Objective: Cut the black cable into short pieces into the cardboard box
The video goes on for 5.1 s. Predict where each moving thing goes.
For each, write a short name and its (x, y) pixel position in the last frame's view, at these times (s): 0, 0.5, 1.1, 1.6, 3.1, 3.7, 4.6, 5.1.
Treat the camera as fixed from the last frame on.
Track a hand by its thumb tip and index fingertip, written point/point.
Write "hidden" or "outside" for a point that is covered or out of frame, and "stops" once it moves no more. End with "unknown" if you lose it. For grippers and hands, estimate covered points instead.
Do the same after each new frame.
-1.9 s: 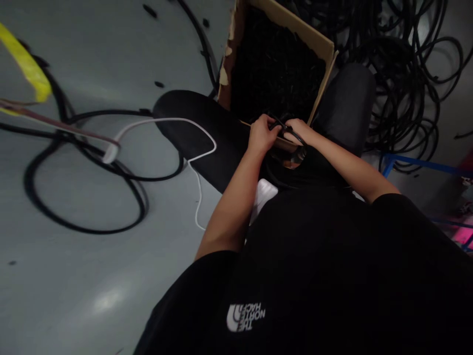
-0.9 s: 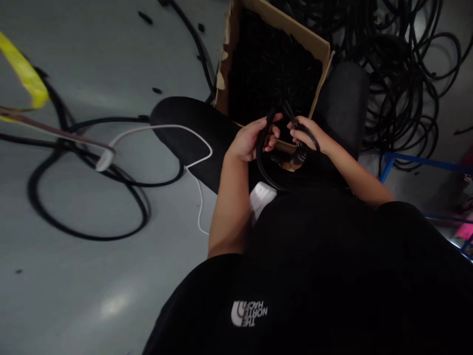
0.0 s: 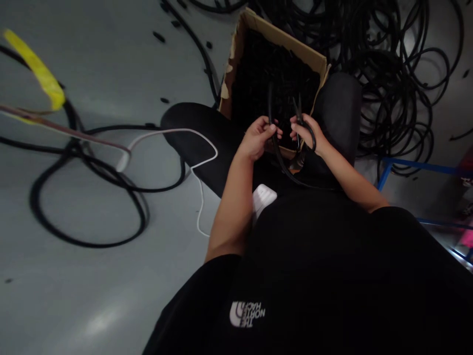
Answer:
black scissors: (299, 118) (295, 158) (296, 118) (288, 123) (292, 129) (291, 127) (284, 123) (285, 124)
long black cable: (279, 156) (275, 157) (270, 158) (270, 166) stops
right hand: (280, 123)/(288, 122) (287, 166)/(291, 161) (289, 131)/(291, 125) (285, 132)/(285, 129) (293, 135)/(290, 134) (289, 136)/(289, 132) (279, 131)/(280, 127) (282, 131)/(282, 130)

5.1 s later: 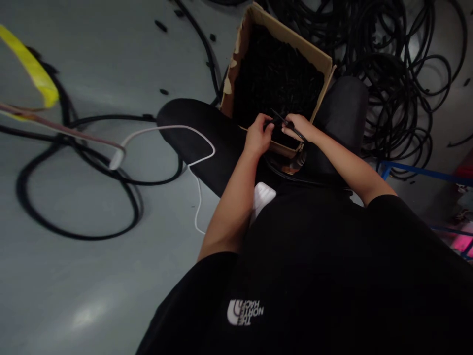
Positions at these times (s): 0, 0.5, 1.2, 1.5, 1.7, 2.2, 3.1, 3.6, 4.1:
black scissors: (287, 123) (288, 125) (285, 127) (286, 132) (288, 132) (288, 124) (302, 134) (290, 125) (288, 123)
long black cable: (270, 165) (272, 162) (271, 163) (272, 163) (272, 164) (273, 151) (272, 155) (273, 164) (272, 165)
left hand: (277, 121)/(273, 123) (270, 114)/(271, 118) (278, 117)/(273, 127) unknown
right hand: (283, 130)/(284, 129) (284, 133)/(285, 128) (281, 135)/(284, 135) (285, 136)/(286, 140) (286, 138)/(288, 141) (282, 134)/(284, 131) (293, 144)/(293, 138) (288, 132)/(286, 129) (280, 132)/(283, 128)

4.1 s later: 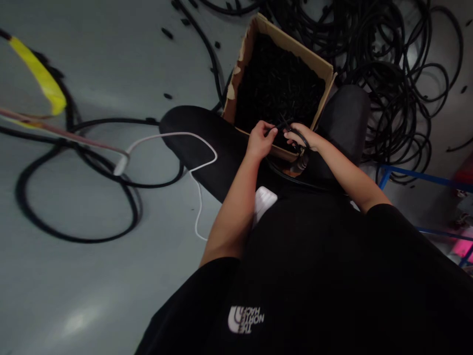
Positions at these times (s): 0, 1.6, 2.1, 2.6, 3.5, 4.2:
black scissors: (289, 128) (353, 180) outside (407, 167) (290, 129) (287, 129)
long black cable: (273, 170) (273, 143) (296, 133) (266, 181) (272, 171) (274, 173)
left hand: (281, 126)/(272, 130) (236, 112)/(235, 120) (236, 104)/(232, 119) (237, 106)/(234, 123) (280, 130)/(269, 130) (275, 129)/(267, 129)
right hand: (281, 137)/(285, 133) (349, 196)/(349, 190) outside/(455, 214) (394, 174)/(392, 167) (287, 136)/(285, 131) (285, 134)/(283, 135)

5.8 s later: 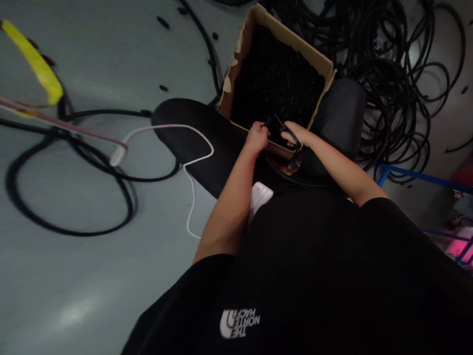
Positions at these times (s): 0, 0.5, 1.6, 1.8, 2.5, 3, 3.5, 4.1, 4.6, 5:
black scissors: (284, 128) (283, 130) (281, 127) (282, 127) (283, 129) (283, 119) (282, 129) (283, 127) (282, 122) (288, 150)
long black cable: (272, 167) (273, 167) (273, 163) (273, 163) (274, 162) (272, 156) (273, 162) (274, 159) (274, 149) (272, 138)
right hand: (283, 136)/(281, 135) (284, 137)/(282, 135) (279, 137)/(277, 133) (279, 138)/(278, 133) (283, 135)/(281, 136) (280, 128)/(277, 124) (280, 135)/(280, 133) (282, 132)/(282, 135) (278, 130)/(277, 127) (280, 159)/(283, 156)

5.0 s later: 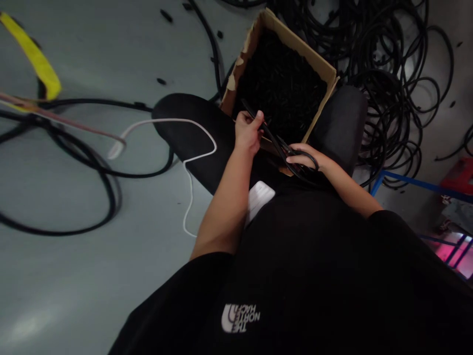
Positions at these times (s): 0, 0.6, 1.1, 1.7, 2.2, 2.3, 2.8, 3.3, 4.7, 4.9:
black scissors: (290, 152) (298, 132) (293, 124) (288, 130) (290, 128) (291, 129) (298, 131) (290, 131) (295, 130) (294, 131)
long black cable: (273, 139) (269, 145) (275, 170) (273, 172) (273, 171) (273, 171) (273, 171) (270, 165) stops
left hand: (263, 103)/(257, 115) (248, 88)/(256, 94) (288, 122)/(273, 123) (278, 133)/(274, 129) (275, 129)/(277, 126) (274, 129)/(277, 127) (285, 130)/(279, 134) (284, 132)/(274, 127) (279, 125)/(275, 132) (285, 134)/(280, 136)
right hand: (282, 160)/(284, 158) (288, 141)/(288, 137) (289, 131)/(288, 128) (286, 134)/(288, 137) (284, 136)/(285, 135) (285, 137)/(286, 136) (291, 140)/(291, 134) (285, 143)/(288, 137) (292, 138)/(289, 135) (290, 139)/(291, 136)

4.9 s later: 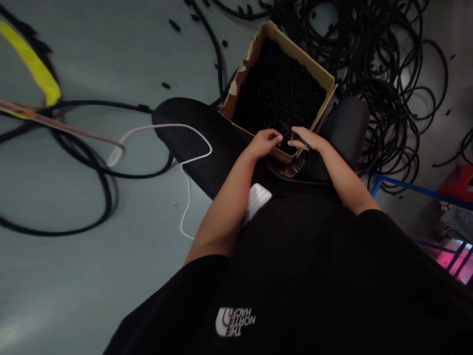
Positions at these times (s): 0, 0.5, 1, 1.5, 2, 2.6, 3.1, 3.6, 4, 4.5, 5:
black scissors: (293, 135) (292, 130) (285, 153) (304, 143) (298, 148) (296, 151) (295, 151) (298, 147) (299, 154) (305, 146) (307, 148)
long black cable: (271, 169) (272, 161) (275, 148) (268, 154) (285, 144) (282, 146) (269, 186) (272, 174) (275, 164) (283, 163) (289, 144)
left hand: (284, 137)/(279, 139) (278, 128)/(272, 126) (272, 113)/(264, 115) (278, 122)/(276, 122) (283, 149)/(285, 144) (280, 150)/(284, 146) (284, 145)/(280, 153) unknown
right hand: (289, 143)/(290, 140) (286, 139)/(286, 134) (276, 158)/(278, 157) (294, 153)/(293, 144) (292, 155)/(288, 151) (293, 159)/(288, 153) (293, 159)/(287, 153) (292, 156)/(287, 149) (289, 162)/(286, 153) (298, 153)/(294, 150) (289, 154)/(291, 146)

